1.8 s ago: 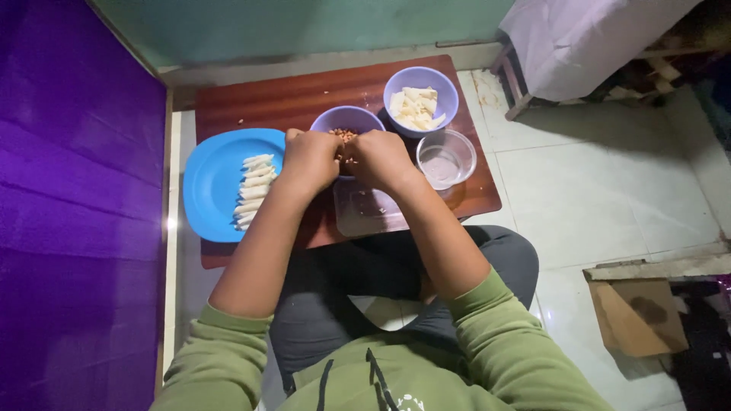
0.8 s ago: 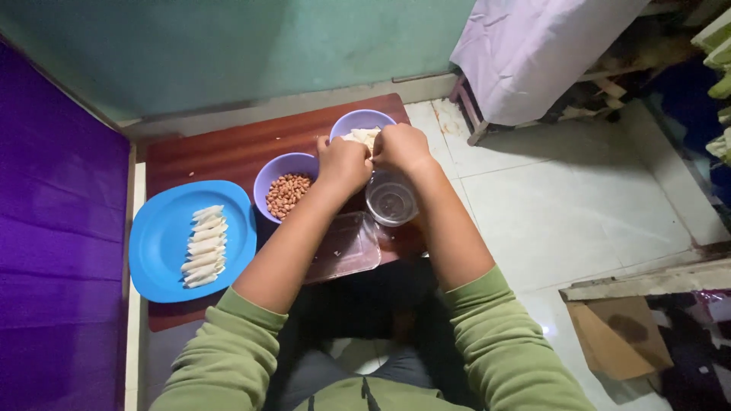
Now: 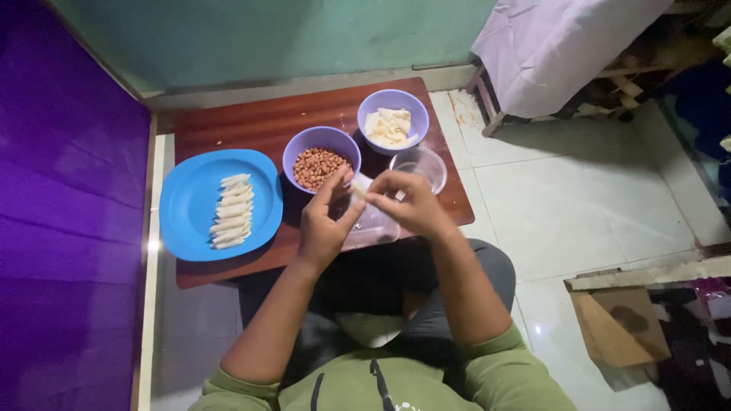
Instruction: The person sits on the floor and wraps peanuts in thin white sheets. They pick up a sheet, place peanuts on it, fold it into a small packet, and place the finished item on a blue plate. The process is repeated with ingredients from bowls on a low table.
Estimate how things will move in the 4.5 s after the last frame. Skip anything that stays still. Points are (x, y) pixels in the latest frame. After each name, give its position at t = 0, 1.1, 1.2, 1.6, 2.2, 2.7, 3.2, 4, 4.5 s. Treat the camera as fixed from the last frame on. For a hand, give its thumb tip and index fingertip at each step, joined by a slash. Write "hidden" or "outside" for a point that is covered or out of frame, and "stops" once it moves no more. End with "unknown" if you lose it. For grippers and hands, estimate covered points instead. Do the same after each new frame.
thin white wrapper sheet: (360, 192) (354, 214) (354, 215) (355, 217) (355, 214) stops
left hand: (365, 205)/(345, 167) (357, 220)/(354, 214) (357, 220)/(356, 216) (353, 224)/(355, 218) (348, 222)/(351, 213) (349, 220)/(350, 201) (351, 219)/(349, 203) (350, 220)/(348, 203) (339, 213)/(348, 201)
right hand: (365, 200)/(367, 196) (363, 215)/(367, 213) (363, 216)/(365, 212) (360, 219)/(362, 216) (364, 218)/(364, 214) (365, 215)/(364, 208) stops

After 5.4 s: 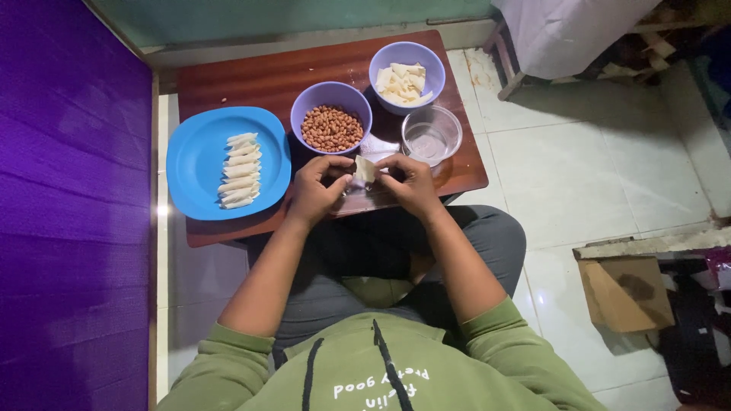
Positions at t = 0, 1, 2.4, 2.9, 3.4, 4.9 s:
thin white wrapper sheet: (364, 171) (369, 181) (365, 185) (369, 185) (368, 181) (367, 179)
left hand: (350, 181)/(351, 164) (339, 198)/(352, 190) (365, 179)/(368, 173) (363, 186)/(369, 177) (360, 179)/(364, 167) (366, 181)/(364, 171)

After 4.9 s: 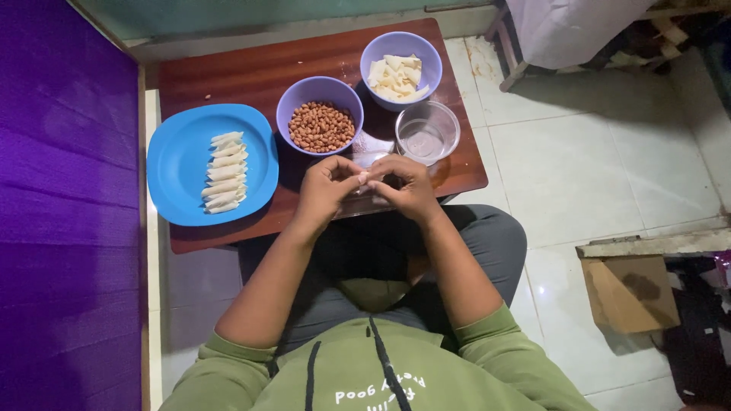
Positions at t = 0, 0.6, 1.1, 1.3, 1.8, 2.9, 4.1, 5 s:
thin white wrapper sheet: (363, 179) (362, 174) (367, 173) (375, 167) (403, 166) (403, 166) (397, 177) (397, 177)
left hand: (363, 180)/(360, 171) (360, 180)/(359, 166) (361, 182)/(365, 166) (373, 179)/(376, 154) (385, 213)/(383, 182) (386, 209)/(384, 181) (337, 164)/(340, 161) (343, 165)/(342, 153)
right hand: (368, 184)/(367, 178) (371, 180)/(368, 171) (375, 178)/(373, 173) (385, 176)/(382, 173) (405, 175)/(403, 177) (394, 187)/(393, 179) (378, 117)/(376, 102) (404, 89)/(400, 82)

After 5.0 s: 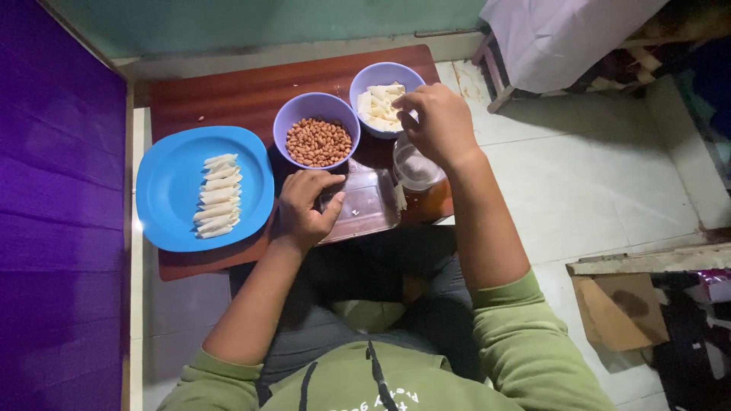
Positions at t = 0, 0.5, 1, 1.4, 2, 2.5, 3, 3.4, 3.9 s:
thin white wrapper sheet: hidden hidden (379, 121) (380, 128) (391, 162) (357, 204) (354, 205) (353, 206) (355, 216)
left hand: (346, 193)/(345, 181) (370, 170)/(365, 143) (375, 151)/(371, 131) (366, 148)/(367, 118) (395, 176)/(387, 159) (340, 206)/(350, 202) (350, 214)/(352, 199) (353, 214)/(353, 198) (353, 213)/(347, 213)
right hand: (404, 118)/(400, 112) (407, 120)/(402, 117) (389, 125)/(381, 117) (395, 127)/(388, 126) (401, 156)/(398, 148) (367, 203)/(365, 205) (362, 203)/(359, 208) (362, 203)/(358, 207) (365, 211)/(362, 209)

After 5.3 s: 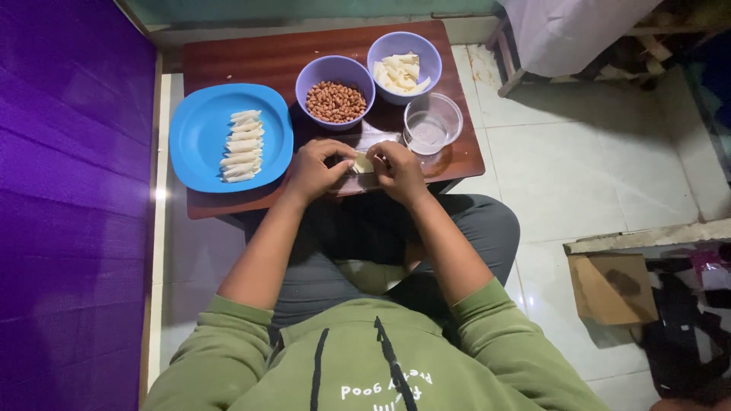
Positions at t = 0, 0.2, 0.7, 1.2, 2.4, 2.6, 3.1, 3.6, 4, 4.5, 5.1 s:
left hand: (350, 165)/(353, 158) (349, 169)/(353, 162) (352, 169)/(351, 161) (353, 172)/(354, 157) (329, 117)/(330, 108) (340, 136)/(350, 128) (350, 168)/(355, 148) (356, 166)/(353, 164) stops
right hand: (372, 158)/(369, 157) (373, 159)/(370, 157) (366, 169)/(365, 158) (365, 161)/(367, 150) (341, 105)/(343, 104) (349, 107)/(350, 99) (379, 156)/(371, 143) (373, 165)/(364, 154) (371, 168)/(364, 160) (368, 173)/(359, 162) (371, 174)/(361, 163)

